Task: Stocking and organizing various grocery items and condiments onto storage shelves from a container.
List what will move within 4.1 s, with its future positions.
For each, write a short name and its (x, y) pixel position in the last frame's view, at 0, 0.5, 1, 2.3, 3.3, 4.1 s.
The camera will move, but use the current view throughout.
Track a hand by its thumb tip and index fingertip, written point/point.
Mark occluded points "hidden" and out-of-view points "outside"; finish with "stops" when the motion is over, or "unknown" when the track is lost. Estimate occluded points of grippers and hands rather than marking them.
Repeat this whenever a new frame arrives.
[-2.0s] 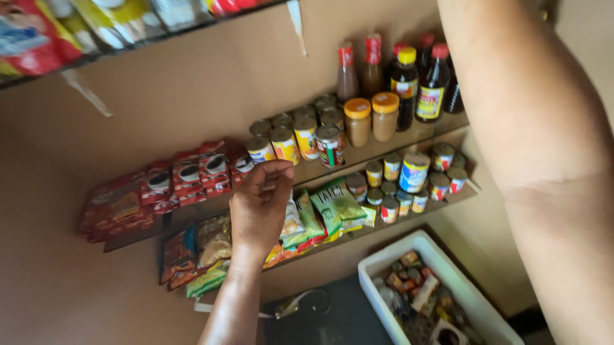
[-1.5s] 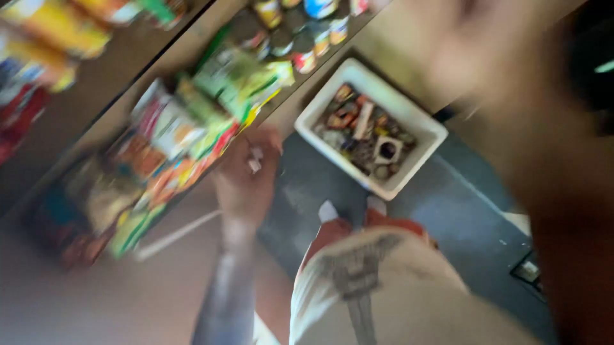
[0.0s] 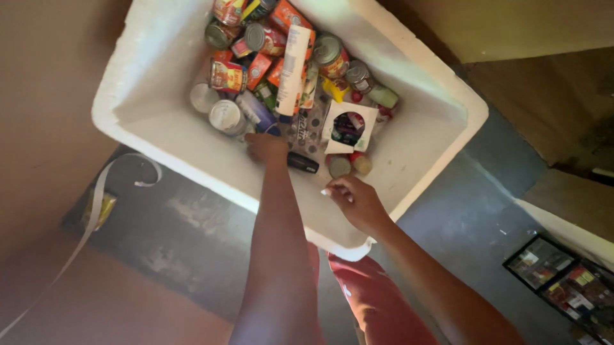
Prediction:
left hand: (282, 141)/(257, 134) (281, 162)/(264, 151) unknown
right hand: (329, 193)/(330, 190) (352, 214)/(348, 210) unknown

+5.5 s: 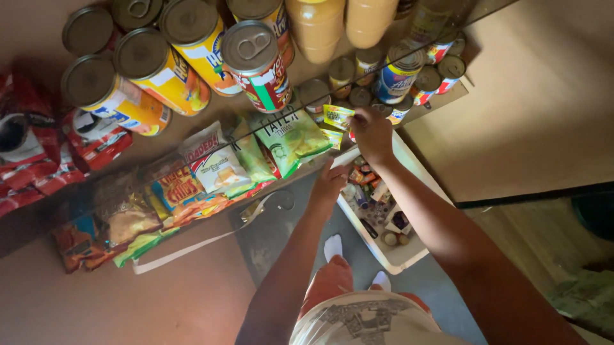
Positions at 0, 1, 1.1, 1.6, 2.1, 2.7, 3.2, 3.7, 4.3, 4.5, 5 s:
small yellow Magic Sarap sachet: (338, 117) (333, 123) (332, 121) (328, 122) stops
yellow Loaded snack bag: hidden hidden hidden hidden hidden (400, 199) (400, 199) (394, 197) (399, 232) (424, 269) outside
left hand: (344, 175)/(333, 159) (355, 166)/(336, 146) (354, 167)/(334, 146) (354, 165)/(334, 147) (355, 171)/(338, 157) (360, 255)/(356, 246) (380, 238)/(381, 231) (369, 230)/(370, 224) (378, 238)/(373, 215) (392, 263)/(386, 240) (364, 325)/(346, 301)
right hand: (349, 118)/(354, 113) (343, 126)/(350, 125) (343, 125)/(349, 124) (342, 122)/(342, 122) (372, 140)/(372, 136) (441, 261)/(443, 261) (397, 220)/(405, 218) (399, 206)/(399, 201) (398, 242)/(399, 237) (412, 267)/(412, 243) (384, 330)/(393, 302)

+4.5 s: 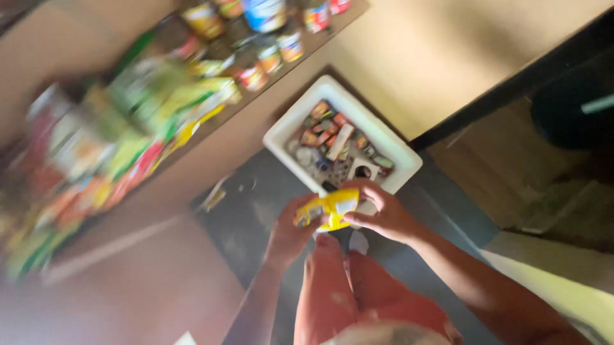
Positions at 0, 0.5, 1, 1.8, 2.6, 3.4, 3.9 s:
yellow Loaded snack bag: (328, 209) outside outside outside outside outside (90, 306)
left hand: (328, 223)/(318, 200) (261, 300)/(242, 277) outside outside outside/(114, 333) (138, 317)/(133, 305) (104, 264)/(95, 275)
right hand: (347, 220)/(344, 194) (296, 300)/(300, 262) outside outside (147, 315)/(150, 294) (158, 297)/(159, 284) (138, 291)/(143, 281)

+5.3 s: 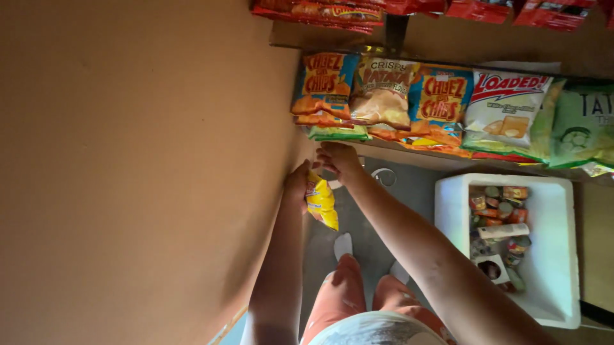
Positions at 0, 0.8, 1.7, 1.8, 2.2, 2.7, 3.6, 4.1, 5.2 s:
yellow Loaded snack bag: (321, 200) (324, 205) (379, 233) (416, 254) (549, 337) outside outside outside outside
left hand: (307, 161)/(320, 166) (309, 167)/(321, 172) (362, 202)/(360, 201) (398, 219)/(394, 212) (558, 301)/(535, 289) outside/(608, 336) outside/(594, 328) outside/(581, 323) outside
right hand: (323, 146)/(320, 146) (319, 148)/(320, 149) (428, 230)/(421, 222) (458, 256)/(451, 245) outside outside outside outside outside

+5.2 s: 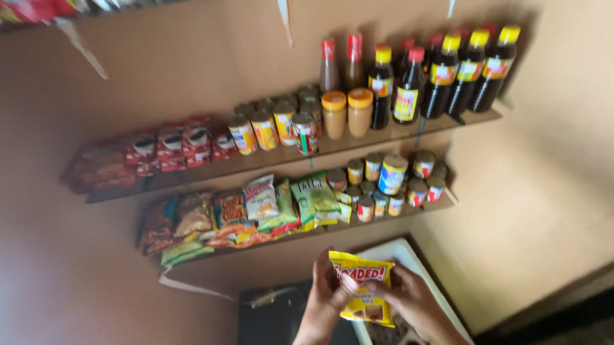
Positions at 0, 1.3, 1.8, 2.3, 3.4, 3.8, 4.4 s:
yellow Loaded snack bag: (363, 287) (285, 244) (239, 202) (244, 212) (232, 213) stops
left hand: (351, 276)/(334, 251) (271, 266)/(251, 246) (232, 212)/(223, 203) (232, 236)/(217, 219) (195, 283)/(188, 274) (202, 281)/(187, 272) (200, 283)/(194, 275)
right hand: (369, 285)/(368, 274) (301, 256)/(302, 247) (248, 208)/(252, 202) (247, 212)/(248, 209) (190, 262)/(172, 255) (192, 263)/(180, 255) (220, 286)/(206, 284)

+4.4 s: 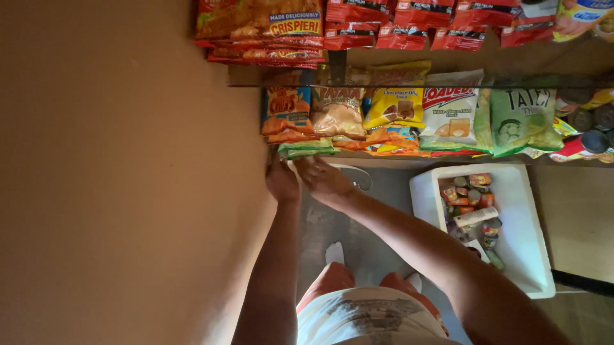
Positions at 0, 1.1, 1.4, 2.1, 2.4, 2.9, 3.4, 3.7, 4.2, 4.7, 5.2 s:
white label roll with blue core: hidden hidden (289, 172) (287, 172) (289, 174) (376, 211) (515, 290) outside outside outside outside
left hand: (284, 158)/(277, 144) (292, 176)/(283, 169) (291, 181)/(282, 174) (290, 178)/(281, 174) (290, 178)/(281, 174) (368, 226)/(365, 212) (503, 313)/(494, 275) outside/(533, 308) outside/(539, 344) (477, 321)/(467, 322) (360, 289)/(360, 288)
right hand: (319, 179)/(300, 169) (320, 172)/(310, 161) (319, 174)/(306, 163) (321, 184)/(317, 178) (318, 187)/(314, 180) (381, 241)/(376, 192) (509, 303)/(516, 272) outside outside outside outside

